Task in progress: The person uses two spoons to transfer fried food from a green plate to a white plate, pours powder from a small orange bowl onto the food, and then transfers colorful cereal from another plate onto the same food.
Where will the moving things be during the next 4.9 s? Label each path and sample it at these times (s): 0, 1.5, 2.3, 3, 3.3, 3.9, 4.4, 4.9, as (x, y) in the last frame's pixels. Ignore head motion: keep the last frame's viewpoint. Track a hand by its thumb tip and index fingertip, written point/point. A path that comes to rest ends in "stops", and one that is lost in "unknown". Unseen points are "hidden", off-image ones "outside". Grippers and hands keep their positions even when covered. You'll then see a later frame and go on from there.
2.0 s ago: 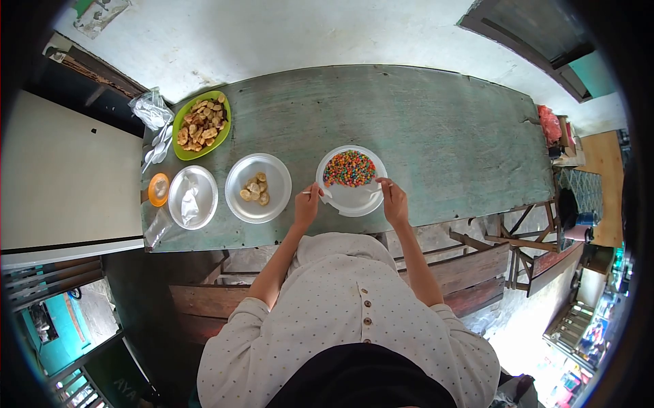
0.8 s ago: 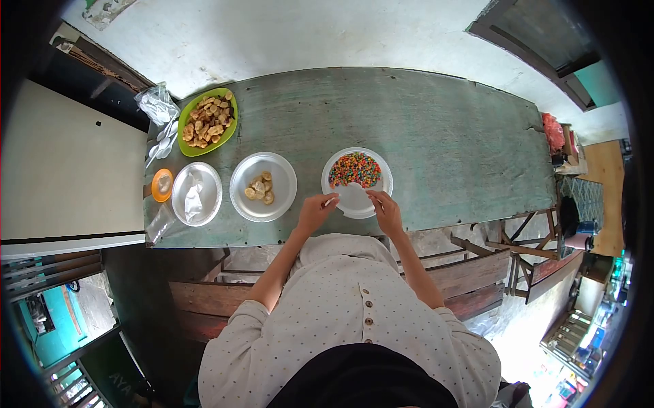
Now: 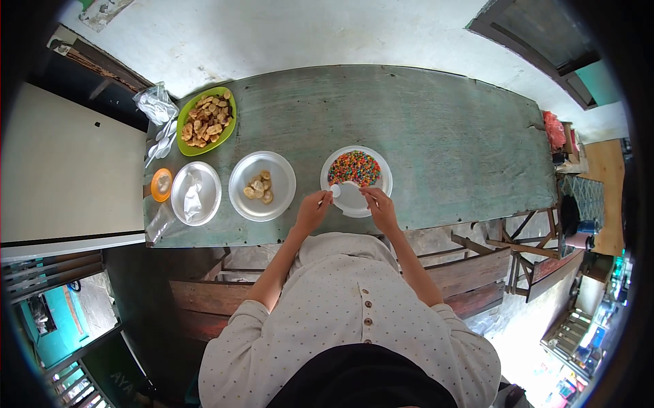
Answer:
white plastic spoon: (355, 186) (347, 187) (349, 195) (360, 199) (360, 183) (362, 199) (374, 198) (375, 198)
right hand: (368, 194)/(363, 189) (359, 196)/(354, 191) (360, 199)/(354, 196) (371, 200)/(367, 199) (372, 192)/(367, 189) (373, 198)/(368, 197) (383, 195)/(378, 194) (383, 193)/(378, 193)

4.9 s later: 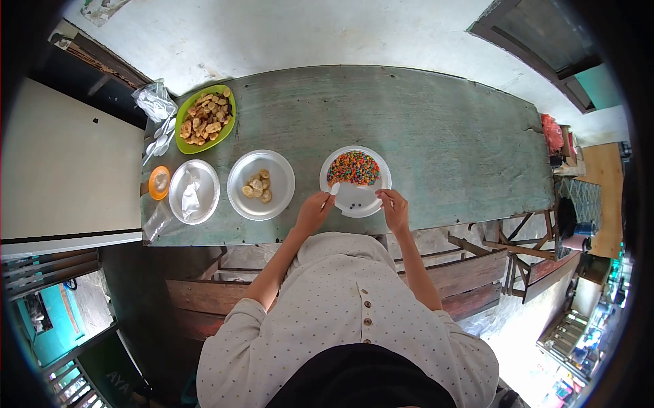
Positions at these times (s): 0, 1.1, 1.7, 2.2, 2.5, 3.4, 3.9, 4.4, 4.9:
white plastic spoon: (374, 198) (369, 185) (367, 188) (364, 202) (365, 195) (368, 182) (366, 198) (375, 185) (380, 181)

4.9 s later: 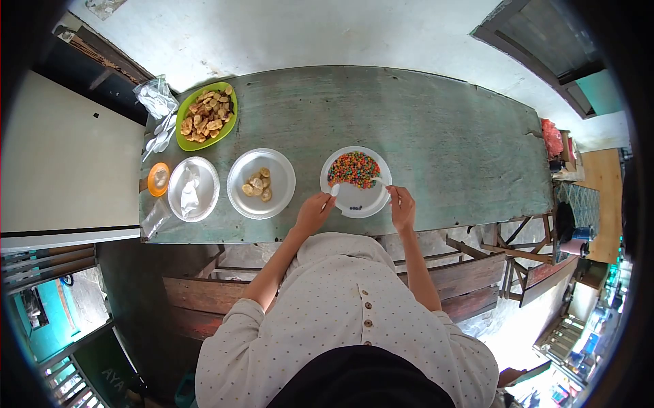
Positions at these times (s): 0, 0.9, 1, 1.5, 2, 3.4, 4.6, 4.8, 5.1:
white plastic spoon: (381, 182) (380, 183) (380, 184) (381, 188) (384, 194) (376, 195) (367, 190) (374, 187) (369, 188)
right hand: (393, 189)/(388, 188) (392, 189)/(387, 189) (392, 190)/(388, 190) (393, 193)/(389, 193) (396, 195)/(394, 195) (387, 198)/(384, 199) (378, 195)/(375, 193) stops

